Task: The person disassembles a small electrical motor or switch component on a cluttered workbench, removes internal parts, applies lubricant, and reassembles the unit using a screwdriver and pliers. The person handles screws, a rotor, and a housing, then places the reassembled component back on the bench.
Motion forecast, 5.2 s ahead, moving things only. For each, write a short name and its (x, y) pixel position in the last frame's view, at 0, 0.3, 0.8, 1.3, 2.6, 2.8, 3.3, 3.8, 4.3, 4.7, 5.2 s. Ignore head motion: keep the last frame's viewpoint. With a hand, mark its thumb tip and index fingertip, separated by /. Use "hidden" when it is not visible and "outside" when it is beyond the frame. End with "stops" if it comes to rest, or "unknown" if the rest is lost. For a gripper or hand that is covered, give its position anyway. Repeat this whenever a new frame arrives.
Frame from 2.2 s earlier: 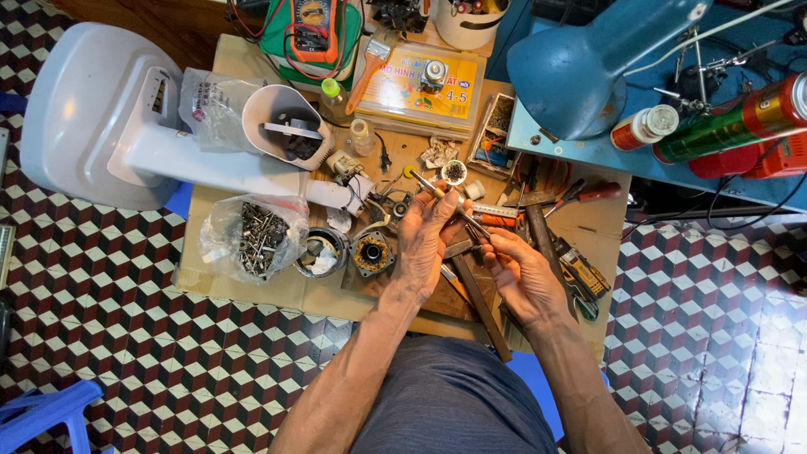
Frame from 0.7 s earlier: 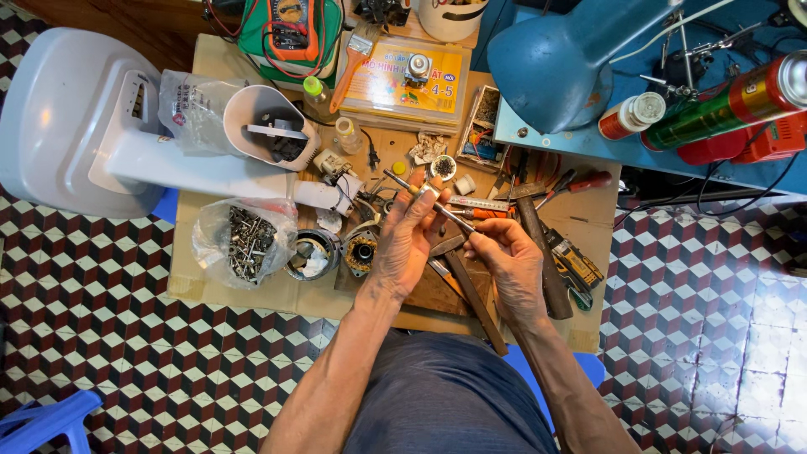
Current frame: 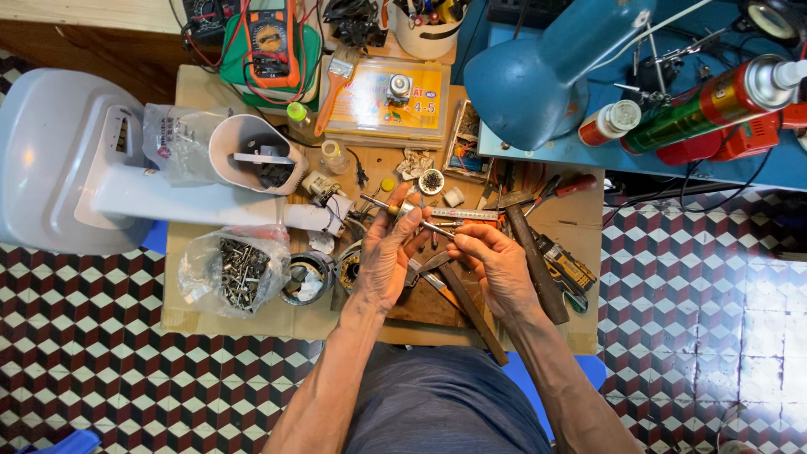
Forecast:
metal rotor with shaft: (406, 214) (409, 213) (397, 219) (410, 211) (407, 211) (407, 211) (399, 213) (371, 208) (425, 252) (427, 254) (441, 258)
left hand: (414, 217)/(407, 190) (412, 216)/(408, 189) (405, 202)/(398, 200) (411, 203)/(407, 191) (414, 205)/(410, 192) (412, 203)/(409, 193) (399, 197)/(394, 191) (359, 185)/(356, 181) (442, 268)/(435, 240) (445, 268)/(442, 237) (450, 278)/(450, 241)
right hand: (464, 238)/(460, 231) (465, 239)/(461, 235) (443, 256)/(441, 251) (470, 236)/(455, 232) (456, 238)/(455, 236) (455, 245)/(455, 241) (457, 242)/(455, 236) (466, 251)/(463, 247) (481, 232)/(467, 225) (476, 238)/(465, 230) (460, 250)/(452, 252)

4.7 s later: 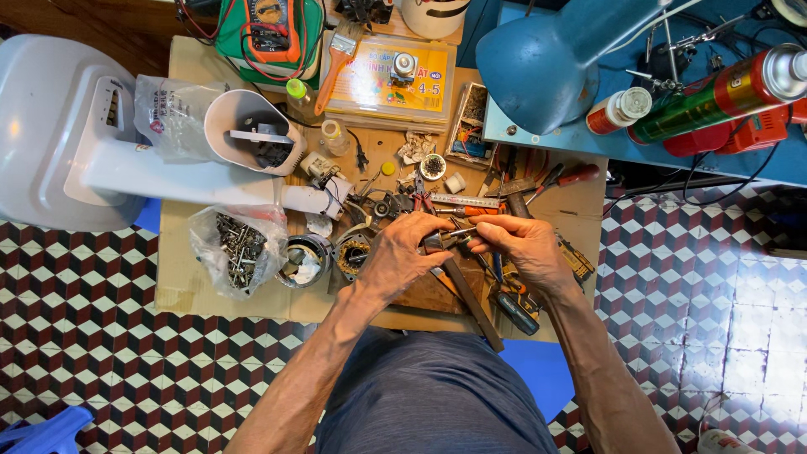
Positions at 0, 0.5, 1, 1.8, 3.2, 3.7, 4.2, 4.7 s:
metal rotor with shaft: (434, 241) (447, 245) (431, 242) (439, 242) (437, 223) (430, 235) (396, 256) (414, 248)
left hand: (452, 256)/(450, 224) (456, 266)/(458, 229) (457, 242)/(448, 236) (457, 240)/(446, 226) (420, 194)/(425, 190) (412, 221)/(412, 210) (377, 251)/(385, 249) (363, 292)/(357, 273)
right hand: (484, 227)/(473, 218) (466, 239)/(458, 241) (507, 225)/(483, 215) (476, 228)/(473, 214) (431, 239)/(440, 219) (425, 253)/(430, 237) (439, 281)/(435, 273) (469, 248)/(457, 251)

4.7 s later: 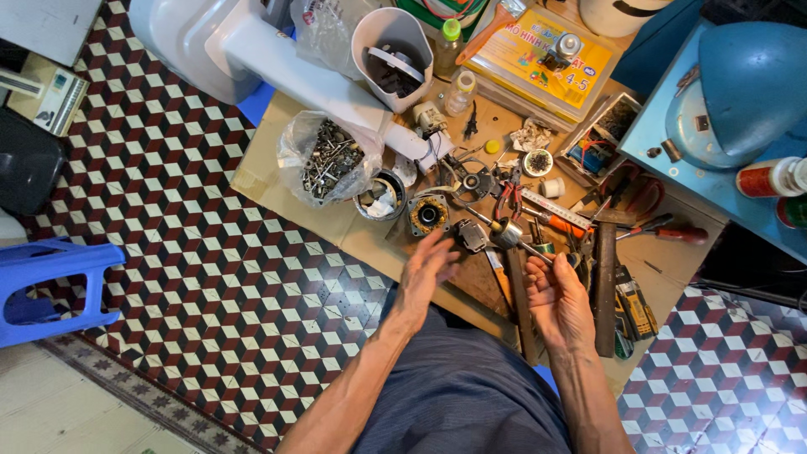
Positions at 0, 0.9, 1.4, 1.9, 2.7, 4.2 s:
metal rotor with shaft: (508, 236) (514, 247) (517, 242) (545, 241) (561, 167) (556, 160)
motor stator with copper windings: (429, 214) (437, 214) (439, 219) (471, 187) (511, 150) (511, 152)
left hand: (442, 253)/(439, 235) (429, 219)/(423, 213) (446, 223)/(414, 211) (480, 203)/(454, 166) (500, 143)/(501, 136) (500, 147)/(498, 141)
right hand: (564, 258)/(549, 257) (577, 267)/(561, 266) (582, 264)/(566, 263) (600, 277)/(585, 274) (622, 202)/(601, 201) (605, 178)/(586, 181)

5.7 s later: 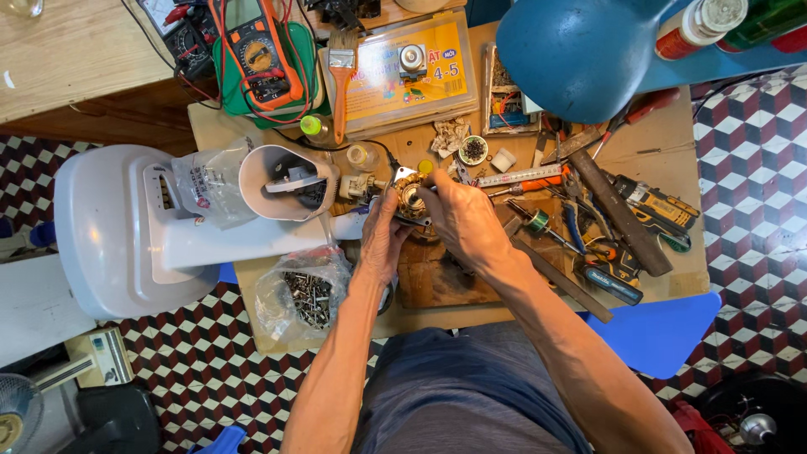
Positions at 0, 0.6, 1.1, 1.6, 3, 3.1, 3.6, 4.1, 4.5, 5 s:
metal rotor with shaft: (415, 198) (414, 200) (408, 203) (415, 202) (419, 210) (418, 210) (416, 209) (399, 211) (382, 202) (385, 207)
motor stator with copper windings: (411, 198) (414, 203) (410, 204) (417, 202) (415, 210) (414, 209) (409, 212) (399, 212) (384, 204) (387, 208)
left hand: (388, 195)/(399, 185) (389, 191)/(404, 192) (383, 195)/(399, 198) (387, 196)/(400, 197) (390, 207)/(400, 201) (388, 206)/(400, 203) (385, 206)/(396, 204) (373, 205)/(386, 203) (360, 201)/(374, 196) (362, 204)/(373, 198)
right hand: (425, 192)/(433, 191) (446, 194)/(444, 181) (440, 202)/(432, 198) (451, 197)/(450, 185) (427, 217)/(430, 200) (426, 216)/(430, 199) (422, 212)/(426, 199) (503, 204)/(508, 189) (585, 234)/(575, 236) (542, 249)/(540, 256)

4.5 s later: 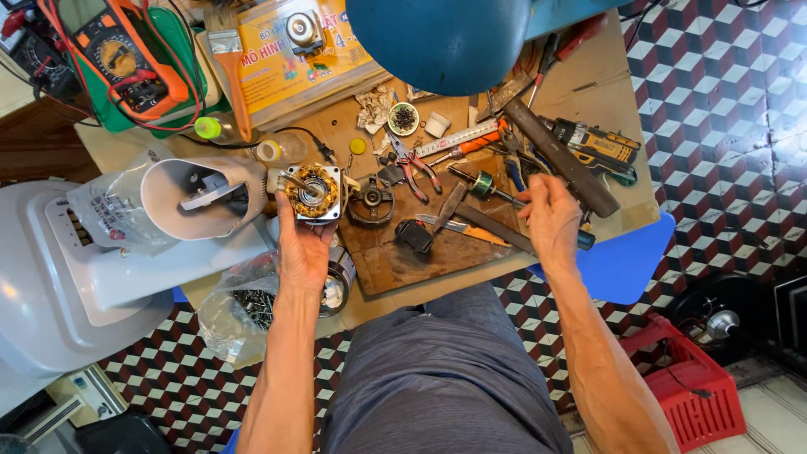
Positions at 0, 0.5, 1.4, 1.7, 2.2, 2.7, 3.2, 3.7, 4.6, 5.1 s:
metal rotor with shaft: (310, 192) (314, 197) (335, 195) (342, 191) (348, 184) (352, 186) (361, 176) (361, 170) (388, 161) (371, 163)
motor stator with copper windings: (313, 193) (317, 197) (337, 196) (344, 193) (350, 185) (352, 187) (361, 176) (360, 171) (387, 162) (371, 163)
metal tweezers: hidden hidden hidden (502, 206) (478, 211) (471, 189) (456, 167) (481, 180) (470, 137) (442, 136)
left hand: (282, 198)/(303, 185) (283, 202)/(301, 188) (302, 192)/(326, 191) (309, 190)/(332, 186) (315, 186)/(334, 181) (320, 189)/(335, 182) (326, 180)/(337, 169) (332, 161)/(349, 162) (359, 147)/(372, 146) (340, 147)/(364, 152)
right hand: (533, 180)/(525, 183) (495, 203)/(495, 209) (524, 122)/(529, 127) (496, 152)/(491, 151) (472, 175)/(453, 170) (434, 181)/(415, 178) (421, 157)/(421, 142) (458, 170)/(455, 163) (441, 139)/(442, 131) (401, 144)/(401, 139)

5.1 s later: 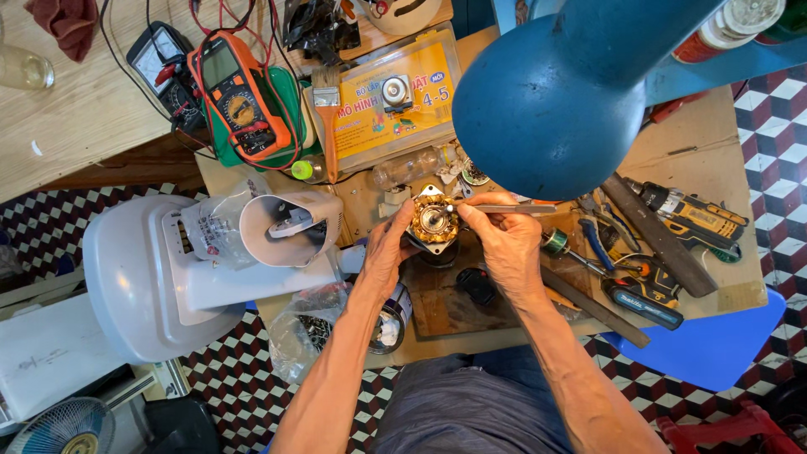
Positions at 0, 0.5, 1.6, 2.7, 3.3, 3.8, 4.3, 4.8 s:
metal rotor with shaft: (432, 221) (437, 225) (443, 229) (441, 234) stops
motor stator with copper windings: (432, 221) (437, 226) (442, 231) (442, 237) stops
left hand: (406, 205)/(427, 207) (413, 210)/(426, 213) (419, 213)/(428, 217) (417, 218)/(432, 222) stops

